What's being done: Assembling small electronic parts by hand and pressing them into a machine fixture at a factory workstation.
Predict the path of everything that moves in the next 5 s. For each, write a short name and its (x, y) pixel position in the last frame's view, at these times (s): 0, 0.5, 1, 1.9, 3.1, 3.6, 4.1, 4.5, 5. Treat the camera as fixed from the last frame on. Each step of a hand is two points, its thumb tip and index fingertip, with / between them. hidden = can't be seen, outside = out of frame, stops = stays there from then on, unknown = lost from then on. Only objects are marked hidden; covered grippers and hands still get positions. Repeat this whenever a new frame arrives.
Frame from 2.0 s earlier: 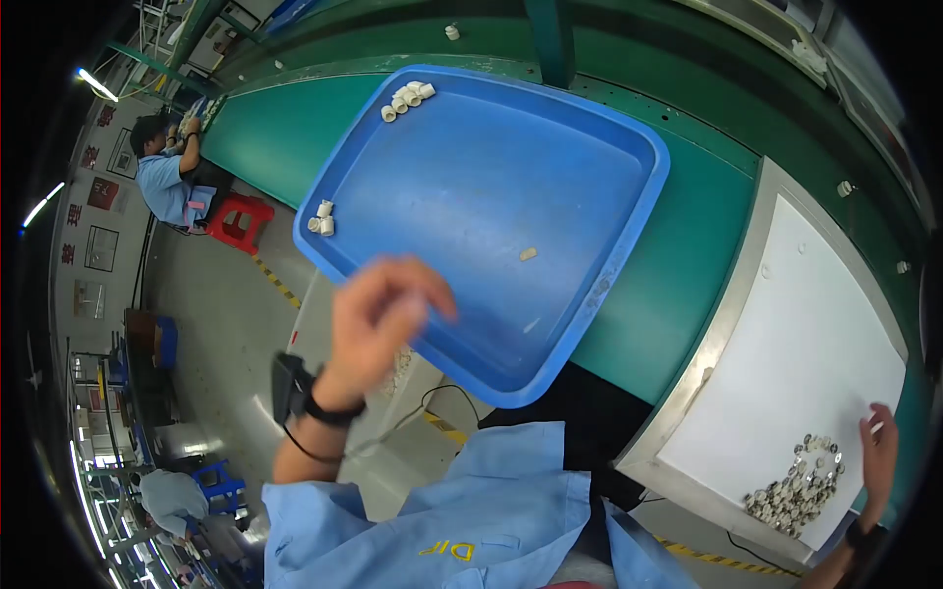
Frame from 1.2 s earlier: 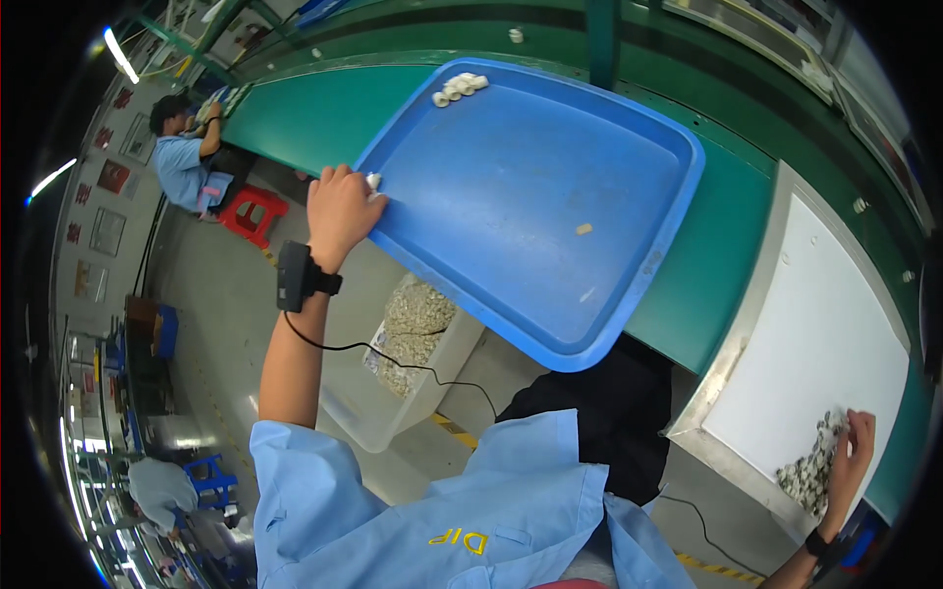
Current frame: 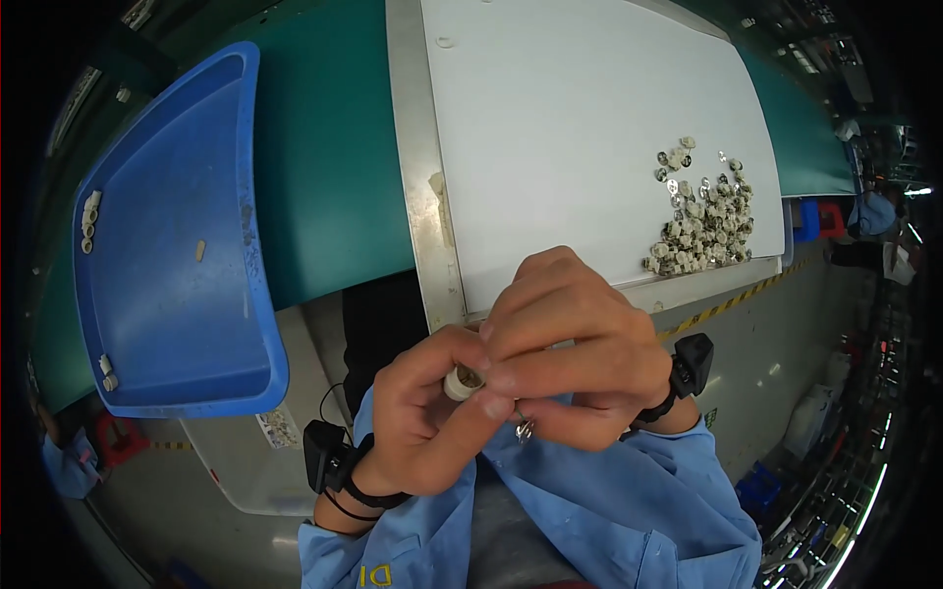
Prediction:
white plastic socket housing: (461, 384) (432, 371) (442, 385) (448, 357) (451, 378) (464, 381) (468, 381) (486, 389) (489, 378)
metal and plastic contact insert: (522, 427) (495, 375) (515, 377) (509, 353) (481, 375) (485, 377) (480, 369) (488, 381) (491, 373)
left hand: (502, 394)/(507, 369) (496, 395)/(490, 360) (516, 393)/(499, 362) (477, 374)/(461, 303) (499, 407)/(454, 357) (507, 403)/(457, 372) (485, 410)/(477, 359) (501, 415)/(514, 416) (500, 401)/(523, 380)
right hand: (510, 386)/(513, 377) (503, 374)/(519, 364) (526, 372)/(521, 354) (525, 361)/(516, 336) (495, 378)/(487, 361) (506, 372)/(504, 352) (464, 419)/(487, 348) (470, 402)/(486, 352) (485, 383)/(492, 358)

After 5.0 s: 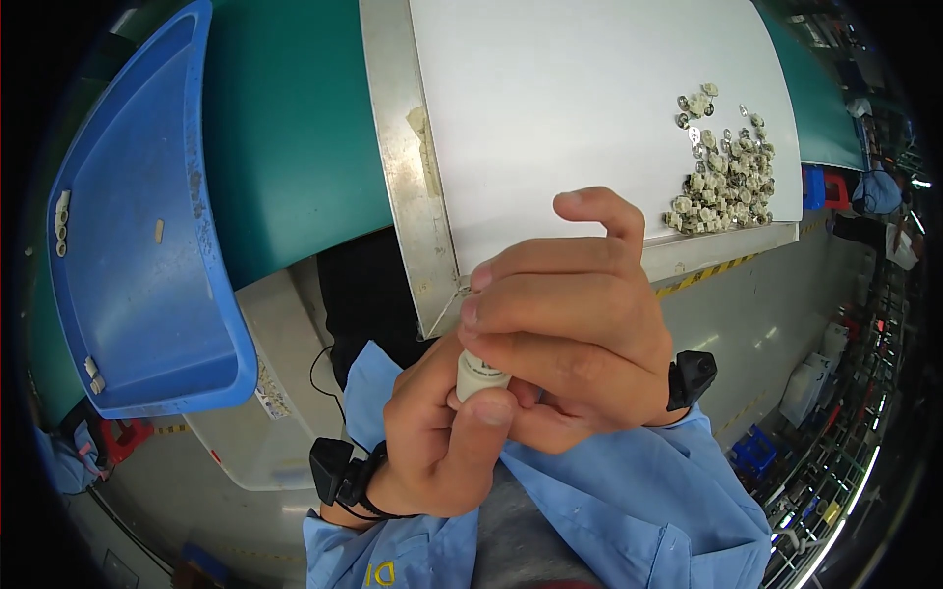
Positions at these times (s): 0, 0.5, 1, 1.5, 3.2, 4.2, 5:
white plastic socket housing: (480, 378) (485, 375) (457, 412) (446, 409) (634, 278) hidden hidden
white plastic socket housing: (90, 367) (90, 367) (90, 367) (90, 367) (90, 367) (85, 390) (145, 337)
metal and plastic contact insert: (483, 361) (485, 362) (440, 391) (433, 392) (666, 262) hidden hidden
left hand: (496, 399)/(523, 363) (473, 394)/(514, 338) (394, 415)/(498, 376) (396, 417)/(496, 379) (499, 412)/(559, 394) (97, 373)/(87, 381) (147, 341)/(137, 336)
right hand: (476, 374)/(484, 343) (498, 376)/(494, 353) (446, 420)/(467, 376) (464, 443)/(446, 363) (666, 312)/(657, 233) outside (716, 121)/(706, 90)

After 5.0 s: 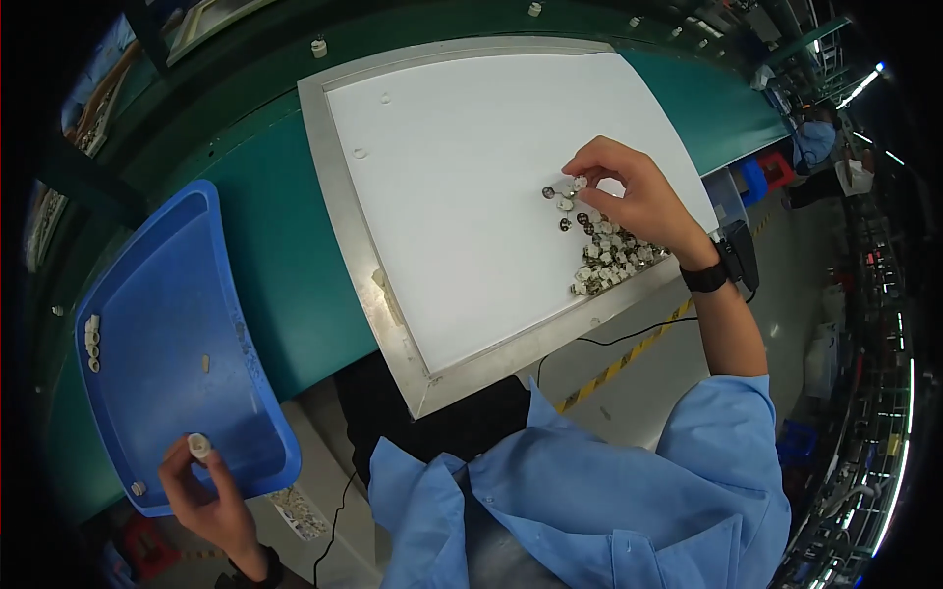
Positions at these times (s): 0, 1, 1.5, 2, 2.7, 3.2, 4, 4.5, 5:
white plastic socket housing: (199, 446) (358, 434) (349, 438) (356, 428) (360, 435) (364, 438) (366, 447) (379, 433) (382, 431)
metal and plastic contact insert: (579, 186) (398, 414) (382, 420) (391, 399) (394, 408) (406, 423) (419, 415) (403, 429) (406, 426)
left hand: (197, 451)/(187, 448) (376, 437)/(400, 388) (372, 444)/(385, 399) (381, 416)/(399, 377) (384, 426)/(405, 387) (387, 435)/(400, 401) (405, 452)/(383, 412) (409, 430)/(371, 416) (415, 427)/(380, 412)
right hand: (587, 195)/(571, 176) (417, 416)/(386, 400) (395, 425)/(385, 410) (401, 401)/(398, 395) (410, 405)/(402, 395) (422, 422)/(400, 409) (430, 418)/(416, 402) (416, 433)/(402, 414) (417, 429)/(403, 412)

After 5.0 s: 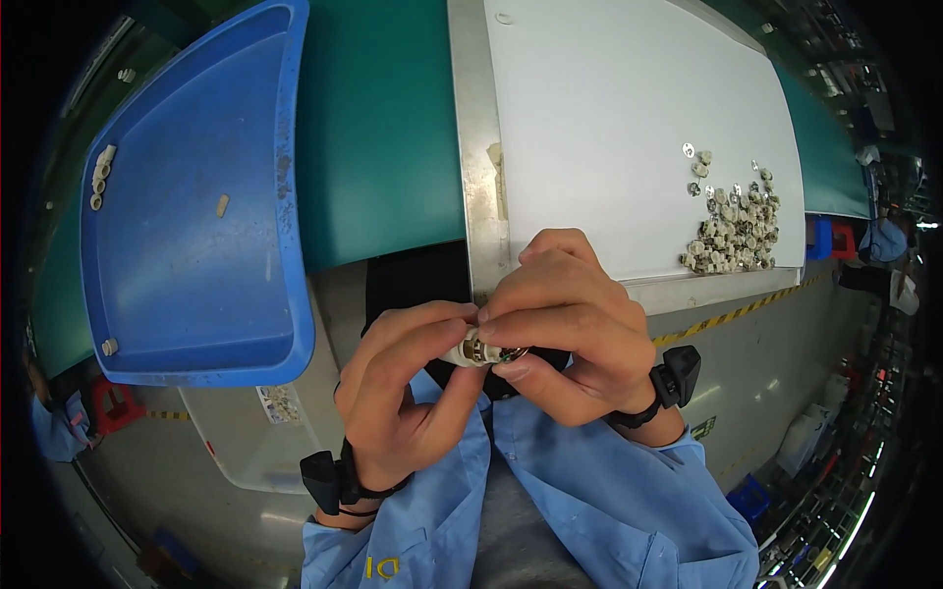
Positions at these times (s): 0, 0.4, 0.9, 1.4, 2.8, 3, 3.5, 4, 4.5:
white plastic socket housing: (463, 350) (472, 359) (500, 368) (502, 376) (524, 386) (520, 395) (530, 410) (513, 412) (496, 450)
metal and plastic contact insert: (488, 350) (490, 358) (511, 365) (525, 366) (527, 369) (525, 380) (530, 399) (489, 401) (471, 451)
left hand: (484, 351)/(458, 321) (492, 360)/(470, 330) (504, 359)/(499, 341) (522, 387)/(506, 341) (550, 412)/(550, 377) (536, 414)/(561, 387) (518, 418)/(570, 397) (464, 429)/(538, 381) (448, 462)/(520, 418)
right hand: (497, 358)/(496, 333) (504, 363)/(499, 341) (528, 364)/(524, 357) (547, 369)/(541, 353) (516, 396)/(534, 347) (524, 391)/(538, 359) (523, 412)/(542, 383) (500, 428)/(512, 378) (489, 451)/(492, 404)

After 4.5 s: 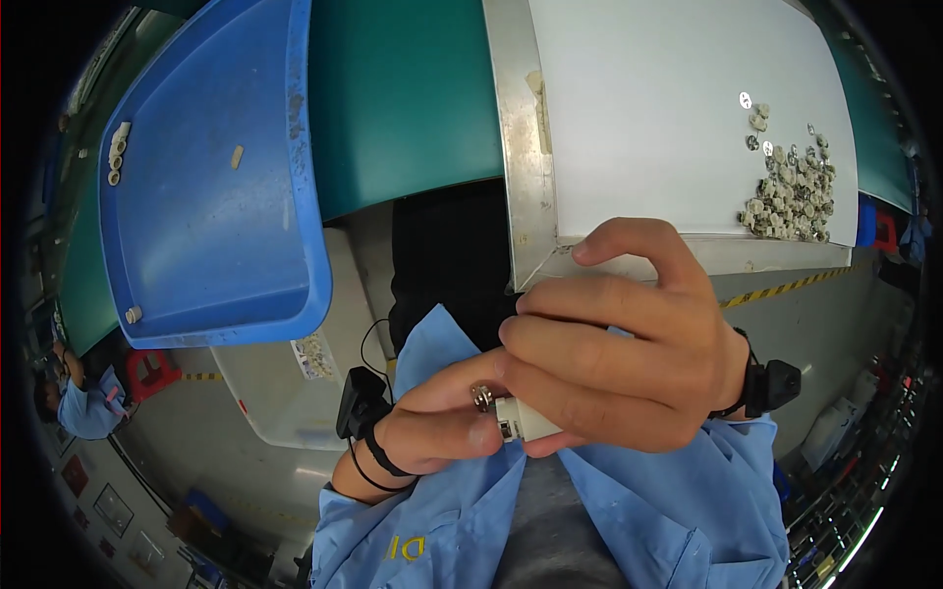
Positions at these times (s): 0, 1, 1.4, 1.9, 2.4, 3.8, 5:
white plastic socket housing: (529, 420) (504, 415) (512, 415) (490, 412) (665, 312) hidden hidden
metal and plastic contact insert: (501, 420) (484, 414) (490, 412) (469, 404) (639, 305) hidden hidden
left hand: (473, 432)/(560, 383) (443, 424)/(554, 374) (466, 439)/(556, 383) (445, 443)/(528, 339) (512, 370)/(563, 294) (133, 241)/(130, 224) (205, 278)/(266, 284)
right hand: (520, 422)/(528, 366) (531, 375)/(536, 365) (523, 379)/(528, 378) (521, 385)/(519, 362) (668, 313)/(670, 260) (800, 73)/(797, 65) (769, 128)/(745, 92)

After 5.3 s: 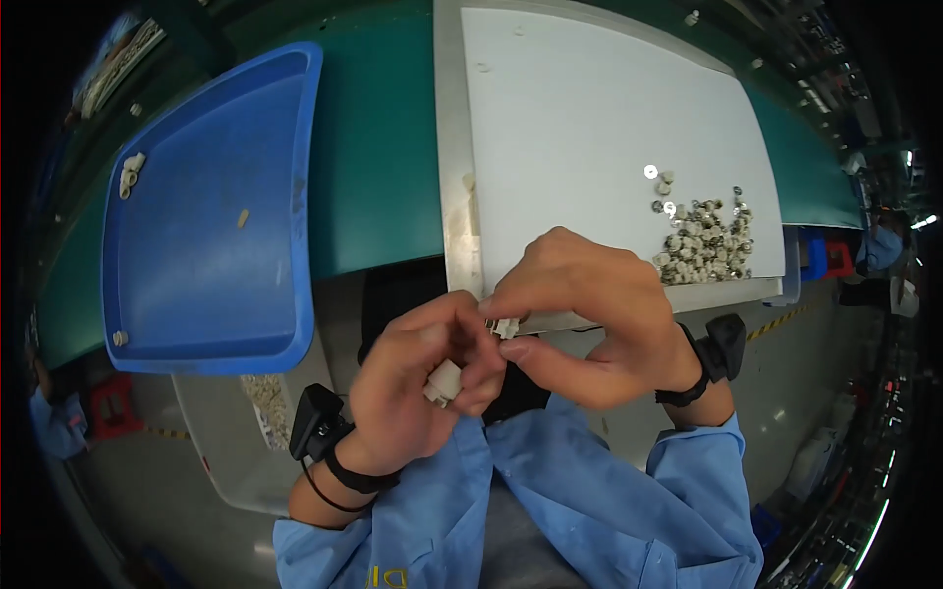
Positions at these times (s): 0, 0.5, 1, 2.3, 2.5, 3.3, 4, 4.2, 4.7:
white plastic socket housing: (443, 383) (402, 397) (395, 391) (397, 372) (420, 365) (441, 366) (447, 340) (432, 340) (518, 398)
metal and plastic contact insert: (505, 327) (475, 359) (455, 351) (464, 341) (467, 355) (461, 357) (479, 334) (494, 346) (547, 394)
left hand: (439, 337)/(486, 348) (472, 371)/(454, 329) (466, 366)/(433, 342) (375, 366)/(389, 345) (396, 379)/(403, 347) (464, 378)/(418, 379) (448, 365)/(435, 342) (442, 354)/(436, 309) (520, 397)/(517, 359)
right hand: (525, 328)/(507, 308) (495, 354)/(484, 343) (476, 355)/(474, 336) (480, 351)/(473, 321) (479, 365)/(475, 338) (476, 368)/(472, 338) (486, 359)/(491, 338) (501, 362)/(509, 347) (548, 405)/(563, 386)

